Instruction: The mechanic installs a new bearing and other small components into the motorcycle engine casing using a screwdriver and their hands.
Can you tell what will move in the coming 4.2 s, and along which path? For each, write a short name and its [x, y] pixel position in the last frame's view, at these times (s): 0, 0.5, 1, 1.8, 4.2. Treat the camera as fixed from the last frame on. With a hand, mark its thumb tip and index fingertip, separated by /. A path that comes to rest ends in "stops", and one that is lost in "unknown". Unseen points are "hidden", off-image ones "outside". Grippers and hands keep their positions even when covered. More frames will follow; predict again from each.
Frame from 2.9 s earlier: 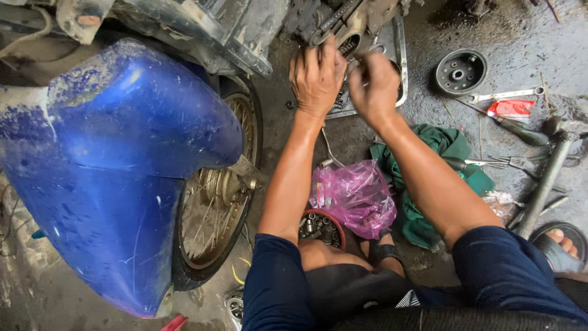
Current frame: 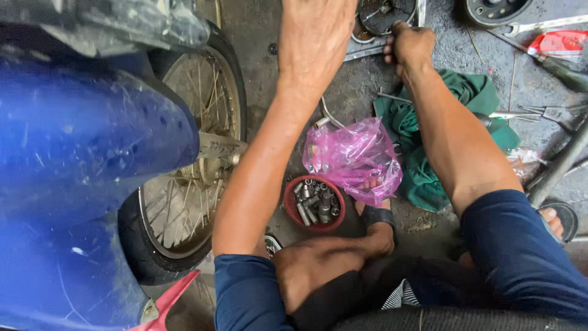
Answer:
left hand: [332, 13]/[346, 4] [336, 14]/outside [335, 13]/outside outside outside

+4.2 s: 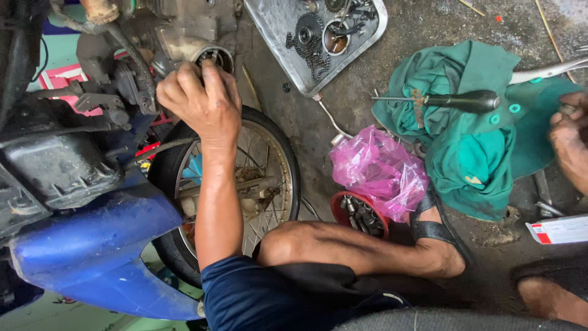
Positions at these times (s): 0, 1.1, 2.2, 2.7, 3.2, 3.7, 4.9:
small metal bolt: [568, 110] [563, 119] [557, 115] [555, 110] [482, 96] [473, 97] [465, 100]
left hand: [207, 75]/[205, 69] [210, 70]/[208, 81] [204, 61]/[202, 70] stops
right hand: [548, 120]/[556, 97] [551, 122]/[553, 106] [548, 123]/[553, 110] [546, 122]/[554, 115] [477, 108]/[482, 94] [468, 105]/[470, 96] [459, 111]/[461, 100]

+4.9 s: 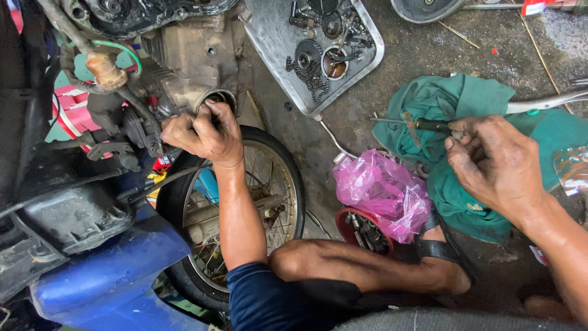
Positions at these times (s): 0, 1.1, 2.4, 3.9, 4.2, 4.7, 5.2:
small metal bolt: [458, 135] [304, 93] [210, 70] hidden hidden hidden hidden
left hand: [204, 108]/[205, 116] [207, 112]/[206, 120] [213, 122]/[214, 131] [222, 138]/[219, 130] [226, 143]/[220, 130] [226, 155]/[214, 138] [233, 158]/[219, 135]
right hand: [453, 145]/[455, 135] [312, 104]/[317, 87] [219, 79]/[213, 72] [198, 69]/[238, 91] [182, 74]/[218, 100] [164, 89]/[207, 110] [167, 88]/[207, 101]

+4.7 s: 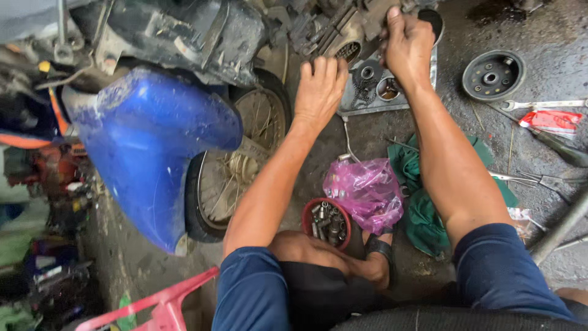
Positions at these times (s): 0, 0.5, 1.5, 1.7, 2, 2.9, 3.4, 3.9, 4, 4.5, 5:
left hand: [338, 82]/[343, 63] [328, 90]/[345, 64] [330, 89]/[346, 65] [329, 88]/[345, 62] [334, 89]/[347, 63] [334, 92]/[345, 65] [339, 83]/[343, 62] [350, 65]/[322, 55] [350, 60]/[325, 50] [345, 56]/[330, 48] [341, 67]/[329, 47]
right hand: [388, 2]/[386, 38] [390, 3]/[396, 32] [388, 9]/[389, 30] [395, 12]/[396, 40] [352, 77]/[346, 52] [354, 89]/[342, 57] [347, 101]/[344, 58] [342, 108]/[340, 70] [343, 107]/[343, 81] [344, 107]/[339, 81] [345, 92]/[343, 63]

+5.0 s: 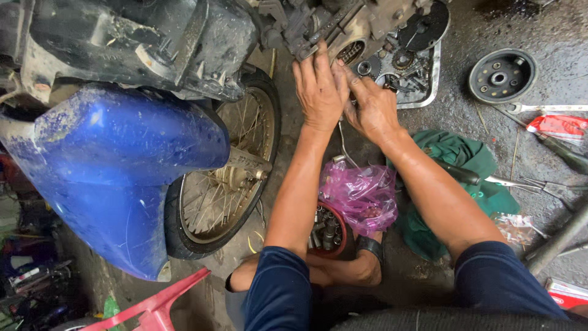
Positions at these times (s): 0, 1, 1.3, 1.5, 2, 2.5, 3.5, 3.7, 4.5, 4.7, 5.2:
left hand: [336, 68]/[322, 45] [334, 70]/[322, 51] [335, 71]/[323, 52] [335, 70]/[323, 52] [339, 68]/[319, 56] [343, 67]/[321, 60] [337, 62]/[316, 55] [337, 63]/[316, 55] unknown
right hand: [340, 96]/[338, 63] [353, 89]/[346, 60] [352, 90]/[344, 62] [351, 90]/[344, 61] [344, 100]/[347, 65] [350, 104]/[351, 67] [349, 104]/[349, 62] [347, 106]/[350, 60] [470, 151]/[492, 131] [501, 203]/[516, 194] [467, 279]/[470, 285]

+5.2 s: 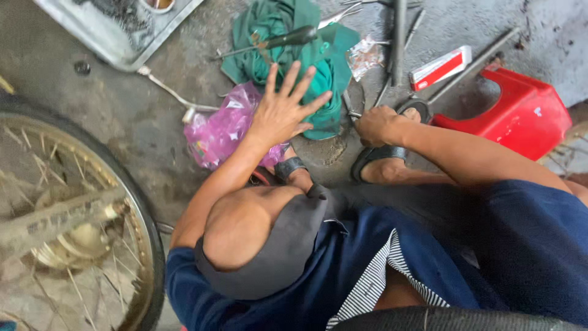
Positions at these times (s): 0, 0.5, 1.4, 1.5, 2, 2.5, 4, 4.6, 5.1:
green cloth: [294, 64] [271, 97] [225, 129] stops
black-handled screwdriver: [280, 40] [254, 55] [214, 15] stops
T-handle socket wrench: [473, 64] [473, 64] [378, 1] outside outside outside outside outside outside
left hand: [308, 132]/[324, 98] [232, 121]/[231, 108] [246, 123]/[262, 115] [203, 51]/[232, 12] outside outside outside outside outside
right hand: [365, 132]/[370, 134] [378, 56]/[384, 52] [409, 87]/[412, 33] [391, 75]/[401, 52] outside outside outside outside outside

